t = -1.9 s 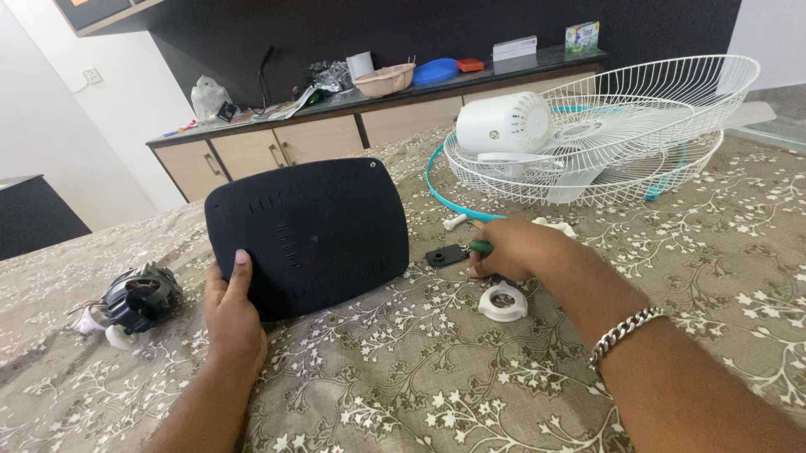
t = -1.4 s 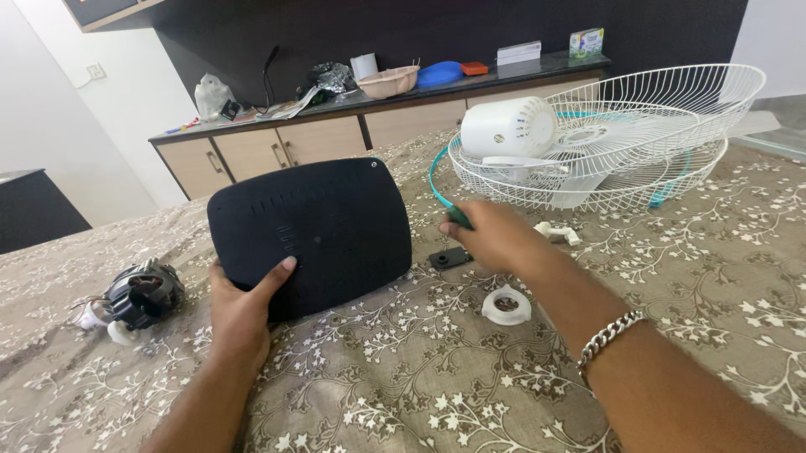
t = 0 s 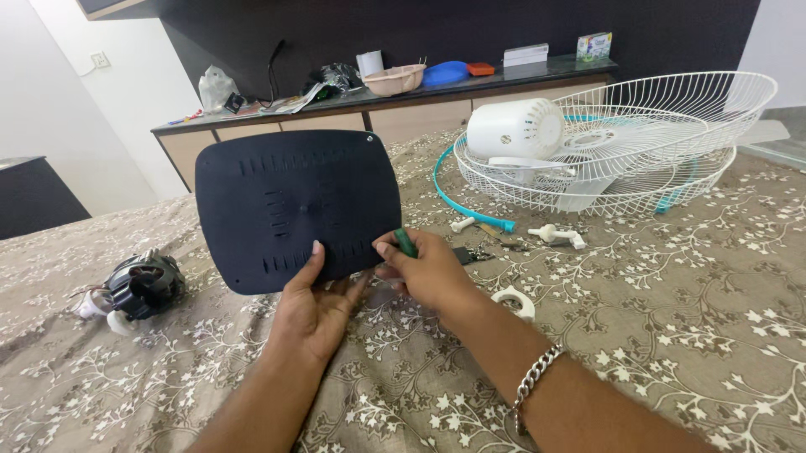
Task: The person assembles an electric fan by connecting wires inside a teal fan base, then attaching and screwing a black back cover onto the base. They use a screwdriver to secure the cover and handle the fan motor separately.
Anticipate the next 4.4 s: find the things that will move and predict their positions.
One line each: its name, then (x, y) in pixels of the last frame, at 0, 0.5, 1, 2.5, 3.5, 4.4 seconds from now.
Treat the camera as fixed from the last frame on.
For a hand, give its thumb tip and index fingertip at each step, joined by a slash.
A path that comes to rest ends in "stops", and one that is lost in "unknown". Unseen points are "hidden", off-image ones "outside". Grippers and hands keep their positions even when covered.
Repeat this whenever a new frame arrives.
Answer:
fan base with black back cover: (300, 209) (292, 209) (330, 193) (321, 194) stops
green-handled screwdriver: (404, 242) (410, 232) (409, 238) (432, 237) (412, 234) (414, 235)
left hand: (316, 249)/(323, 242) (313, 244)/(325, 241) (329, 241)/(346, 236) (314, 239)/(336, 237) stops
right hand: (377, 244)/(376, 247) (379, 237)/(385, 230) (383, 245)/(381, 240) (407, 241)/(418, 245) (397, 242)/(408, 233) (393, 247)/(414, 235)

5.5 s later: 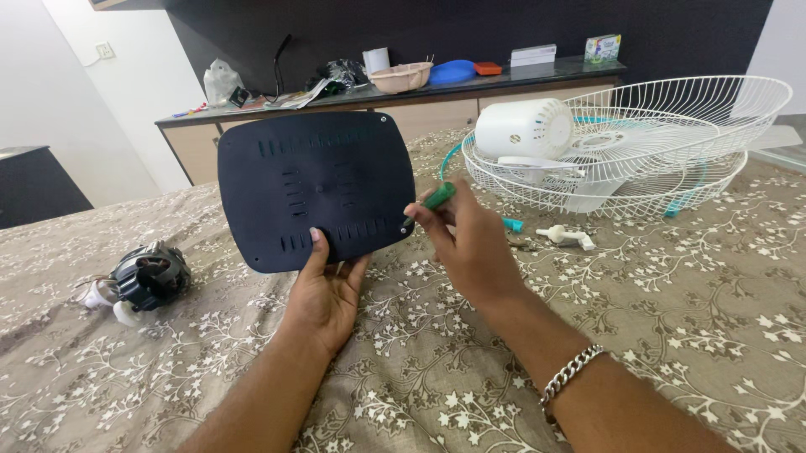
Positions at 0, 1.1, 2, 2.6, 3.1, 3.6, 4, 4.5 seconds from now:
green-handled screwdriver: (435, 200) (434, 203) (418, 206) hidden hidden hidden hidden hidden
left hand: (315, 232)/(335, 236) (313, 232)/(333, 233) (313, 233)/(333, 232) (312, 232)/(334, 235) (288, 232)/(333, 234) (291, 232)/(329, 234) stops
right hand: (411, 211)/(430, 209) (414, 213)/(430, 210) (399, 232)/(382, 199) (402, 237)/(392, 191) (393, 239)/(376, 208) (387, 246)/(367, 211) (391, 250)/(366, 218) (384, 254)/(371, 217)

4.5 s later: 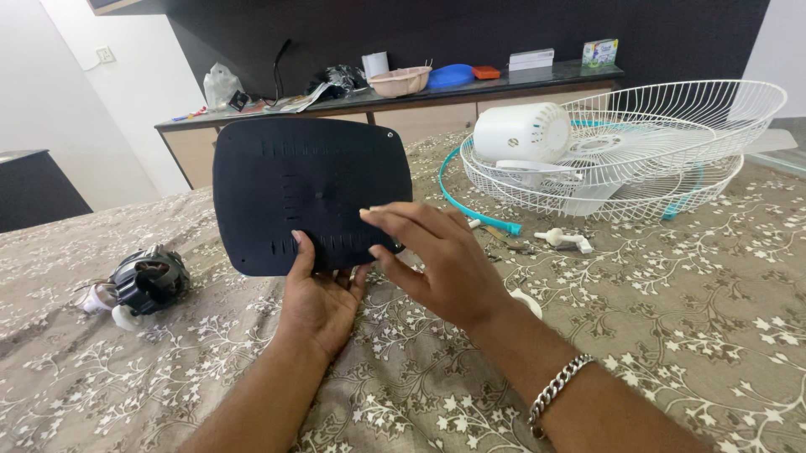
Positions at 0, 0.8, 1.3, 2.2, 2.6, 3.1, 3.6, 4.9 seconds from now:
fan base with black back cover: (314, 196) (308, 197) (309, 197) (335, 189) (352, 187) (355, 186) (356, 188) (366, 199)
green-handled screwdriver: hidden hidden (405, 232) (459, 205) (479, 204) (540, 244) (509, 241) (458, 263)
small silver screw: (397, 247) hidden hidden (418, 239) (442, 222) (446, 212) (447, 216) (456, 227)
left hand: (293, 233)/(331, 231) (292, 234)/(330, 234) (293, 234)/(328, 234) (301, 231)/(338, 232) (310, 235)/(327, 245) (297, 237)/(334, 244) (298, 236)/(335, 239) (308, 235)/(337, 239)
right hand: (380, 257)/(367, 220) (392, 252)/(374, 221) (390, 247)/(386, 211) (416, 222)/(441, 213) (450, 203)/(470, 218) (506, 280)/(548, 276) (495, 269)/(512, 260) (461, 294)/(466, 282)

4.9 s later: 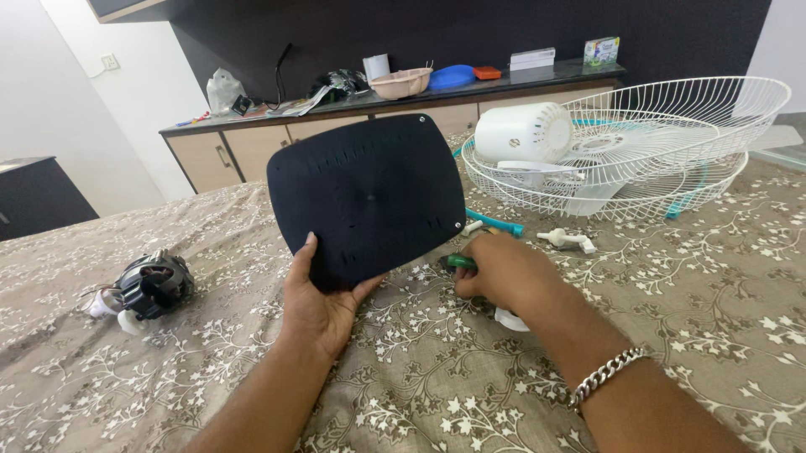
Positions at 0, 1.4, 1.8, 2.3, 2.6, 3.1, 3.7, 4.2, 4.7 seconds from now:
fan base with black back cover: (366, 199) (346, 188) (329, 185) (348, 186) (352, 186) (355, 187) (356, 185) (353, 183) (346, 186)
green-handled screwdriver: (460, 262) (387, 268) (383, 263) (384, 256) (382, 260) (382, 258) (367, 271) (369, 269) (387, 219)
small silver screw: (457, 225) (438, 181) (412, 147) (436, 160) (442, 164) (444, 166) (446, 166) (444, 165) (435, 160)
left hand: (309, 235)/(338, 239) (294, 238)/(327, 231) (304, 239)/(325, 233) (320, 240)/(324, 240) (325, 241)/(330, 243) (327, 238)/(330, 237) (326, 240)/(325, 235) (322, 239)/(326, 238) (318, 240)/(328, 235)
right hand: (463, 292)/(467, 280) (371, 292)/(376, 278) (364, 280)/(361, 272) (365, 270)/(365, 269) (363, 272)/(369, 275) (360, 272)/(373, 271) (352, 284)/(373, 272) (347, 271)/(373, 272) (371, 230)/(374, 226)

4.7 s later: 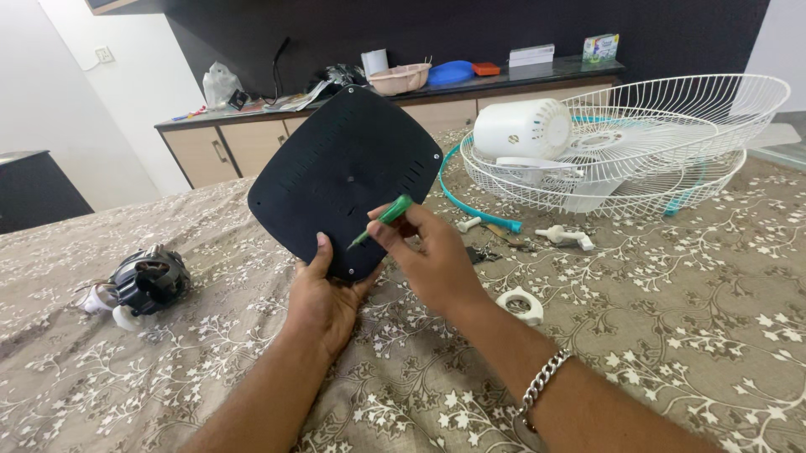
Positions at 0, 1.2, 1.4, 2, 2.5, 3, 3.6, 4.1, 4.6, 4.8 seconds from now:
green-handled screwdriver: (388, 215) (370, 245) (373, 243) hidden hidden hidden hidden hidden hidden hidden
left hand: (318, 235)/(328, 231) (322, 233)/(321, 227) (322, 234)/(319, 225) (324, 240)/(312, 244) (323, 230)/(312, 240) (321, 238)/(312, 244) (319, 241)/(312, 250) (321, 241)/(308, 255) (319, 237)/(325, 244) (320, 239)/(320, 241)
right hand: (372, 226)/(375, 222) (355, 258)/(374, 249) (356, 256)/(372, 247) (352, 272)/(319, 240) (339, 293)/(320, 257) (346, 287)/(312, 246) (342, 285)/(312, 254) (339, 289)/(308, 264) (337, 287)/(312, 267) (344, 286)/(313, 255)

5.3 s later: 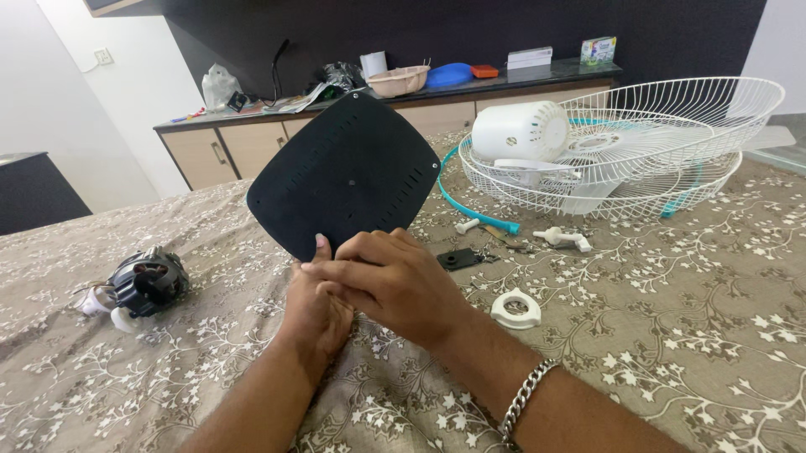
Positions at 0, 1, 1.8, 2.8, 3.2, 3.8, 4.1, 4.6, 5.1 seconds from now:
fan base with black back cover: (345, 182) (343, 183) (349, 186) (368, 199) (371, 204) (370, 216) stops
green-handled screwdriver: hidden hidden (354, 259) (485, 261) (468, 252) (444, 242) (380, 230) (335, 197) (316, 184)
small silver screw: (435, 165) (432, 165) (436, 173) (448, 205) (450, 213) hidden hidden hidden hidden
small silver screw: hidden hidden hidden (354, 279) (353, 282) (332, 292) stops
left hand: (316, 238)/(319, 245) (319, 242)/(314, 241) (320, 239)/(320, 236) (324, 238)/(323, 235) (327, 239)/(324, 239) (310, 241)/(311, 238) (287, 204)/(256, 179) (281, 208)/(272, 179) (287, 212)/(276, 173)
right hand: (331, 295)/(314, 270) (344, 281)/(318, 268) (337, 272)/(349, 253) (478, 285)/(478, 280) (454, 264)/(461, 262) (417, 262)/(426, 255) (357, 243)/(353, 237) (311, 203)/(310, 203) (289, 192)/(290, 195)

